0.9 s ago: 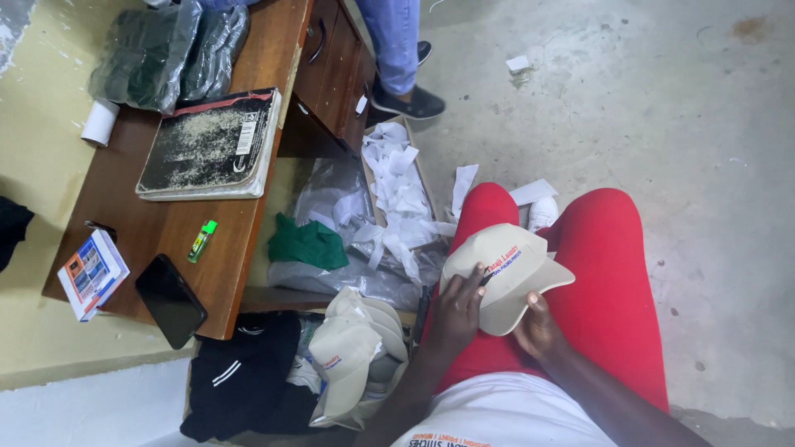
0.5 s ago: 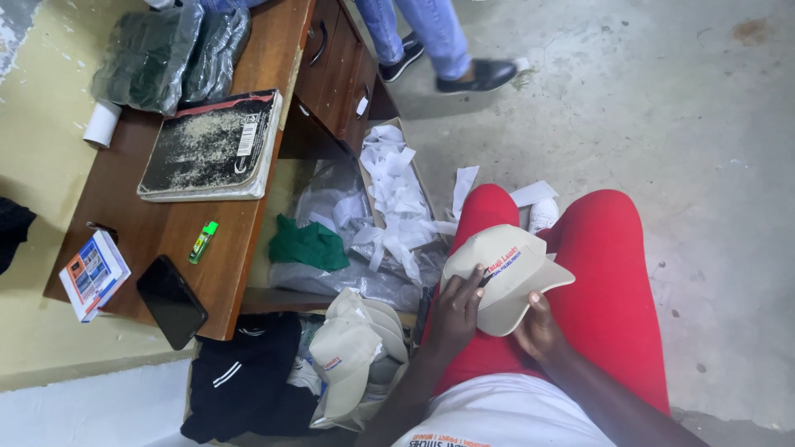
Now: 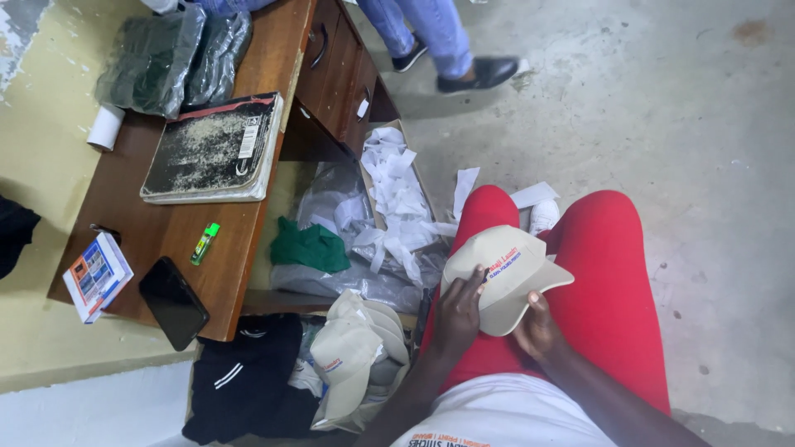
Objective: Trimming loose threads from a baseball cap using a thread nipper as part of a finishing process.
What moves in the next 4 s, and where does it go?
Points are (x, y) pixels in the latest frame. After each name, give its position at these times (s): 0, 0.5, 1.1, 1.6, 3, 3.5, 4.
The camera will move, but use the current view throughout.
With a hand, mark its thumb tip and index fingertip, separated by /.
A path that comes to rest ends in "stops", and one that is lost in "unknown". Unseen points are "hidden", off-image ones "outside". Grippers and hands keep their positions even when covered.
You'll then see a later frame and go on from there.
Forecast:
beige embroidered baseball cap: (504, 274) (504, 276) (504, 276) (523, 259) (529, 257) (530, 256) (539, 265)
purple thread nipper: (475, 288) (477, 288) (477, 286) (472, 291) (462, 280) (207, 280) hidden
left hand: (479, 288)/(482, 267) (479, 292)/(479, 269) (478, 288)/(479, 267) (480, 293)/(479, 261) (465, 281)/(464, 262) (221, 272)/(212, 262) (223, 240)/(222, 240)
right hand: (533, 288)/(506, 266) (531, 291)/(504, 267) (530, 293)/(503, 272) (538, 326)/(529, 293) (541, 323)/(546, 308) (556, 312)/(547, 273) (563, 325)/(549, 286)

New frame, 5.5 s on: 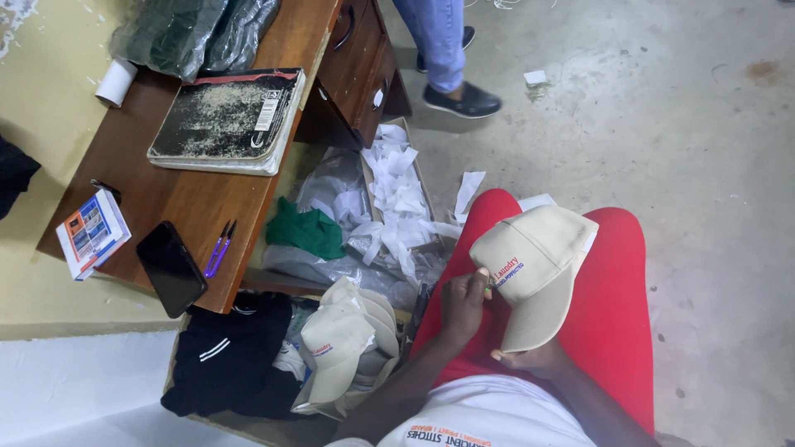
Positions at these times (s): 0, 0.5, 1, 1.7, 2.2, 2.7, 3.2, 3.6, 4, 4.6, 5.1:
beige embroidered baseball cap: (534, 267) (534, 267) (540, 264) (548, 262) (548, 263) (537, 271) (539, 271) (549, 265) (515, 293) (486, 267) (489, 250)
green lighter: (486, 288) (486, 288) (484, 284) (492, 282) (498, 285) (496, 284) (489, 280) (491, 281) (452, 235) (498, 300) (480, 288)
left hand: (481, 270)/(489, 298) (480, 269)/(489, 297) (476, 268)/(487, 294) (485, 267)/(493, 294) (493, 270)/(500, 296) (490, 267)/(495, 298) (484, 262)/(490, 292) (483, 269)/(495, 294) (475, 241)/(479, 238) (513, 319)/(506, 294) (486, 311)/(483, 278)
right hand: (493, 353)/(505, 321) (494, 353)/(508, 324) (498, 349)/(528, 351) (509, 341)/(525, 337) (503, 345)/(513, 322) (500, 348)/(509, 325) (503, 351)/(514, 339) (527, 342)/(527, 328) (529, 334)/(515, 296) (485, 318)/(472, 310) (503, 309)/(492, 320)

